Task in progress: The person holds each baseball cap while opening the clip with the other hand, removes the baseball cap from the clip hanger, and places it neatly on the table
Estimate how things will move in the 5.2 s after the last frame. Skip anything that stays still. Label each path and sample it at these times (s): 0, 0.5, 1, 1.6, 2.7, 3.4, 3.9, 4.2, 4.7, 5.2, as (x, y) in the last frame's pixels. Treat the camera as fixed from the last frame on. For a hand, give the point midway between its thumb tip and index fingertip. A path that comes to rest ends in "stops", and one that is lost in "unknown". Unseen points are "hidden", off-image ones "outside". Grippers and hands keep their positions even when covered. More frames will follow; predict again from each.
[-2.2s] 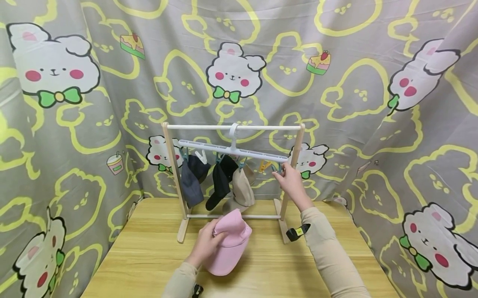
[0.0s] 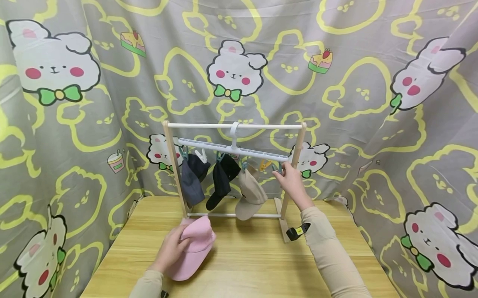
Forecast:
pink baseball cap: (192, 248) (187, 249) (181, 250) (169, 252) (150, 251) (146, 250) (143, 251) stops
left hand: (190, 235) (187, 238) (182, 240) (173, 241) (158, 242) (152, 245) (148, 248) (145, 249) (146, 248) (157, 249)

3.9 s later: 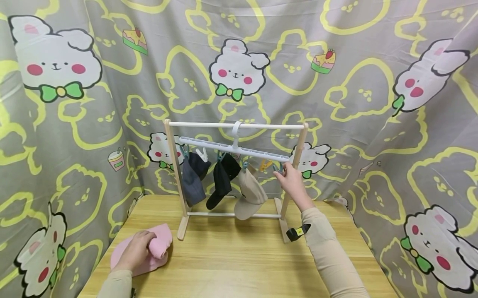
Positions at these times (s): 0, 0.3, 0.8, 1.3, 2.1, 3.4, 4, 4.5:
left hand: (148, 247) (146, 248) (146, 247) (157, 248) (156, 244) (171, 230) (180, 226) (189, 223)

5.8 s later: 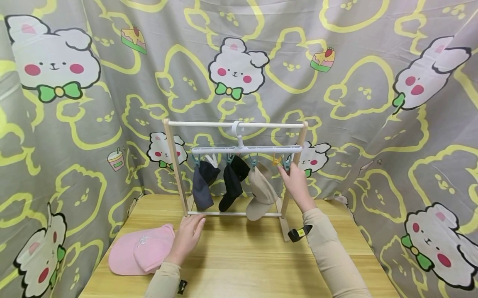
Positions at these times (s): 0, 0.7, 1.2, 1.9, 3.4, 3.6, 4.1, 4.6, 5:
left hand: (204, 219) (215, 215) (222, 211) (230, 205) (244, 191) (245, 189) (249, 184) (249, 179) (249, 180)
right hand: (284, 170) (282, 171) (281, 172) (274, 176) (264, 168) (263, 167) (261, 163) (258, 161) (256, 160)

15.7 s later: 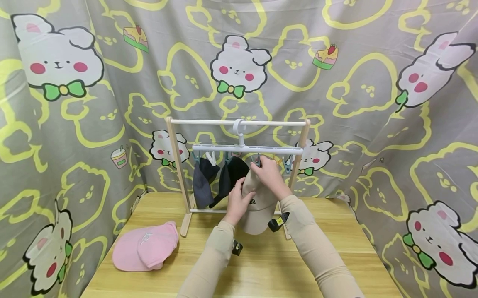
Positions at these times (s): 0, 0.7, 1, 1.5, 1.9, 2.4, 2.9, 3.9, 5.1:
beige baseball cap: (258, 200) (258, 201) (258, 201) (258, 201) (258, 201) (258, 202) (258, 205) (257, 210) (251, 219)
left hand: (251, 185) (251, 186) (251, 186) (251, 186) (251, 186) (251, 187) (250, 190) (250, 195) (245, 204)

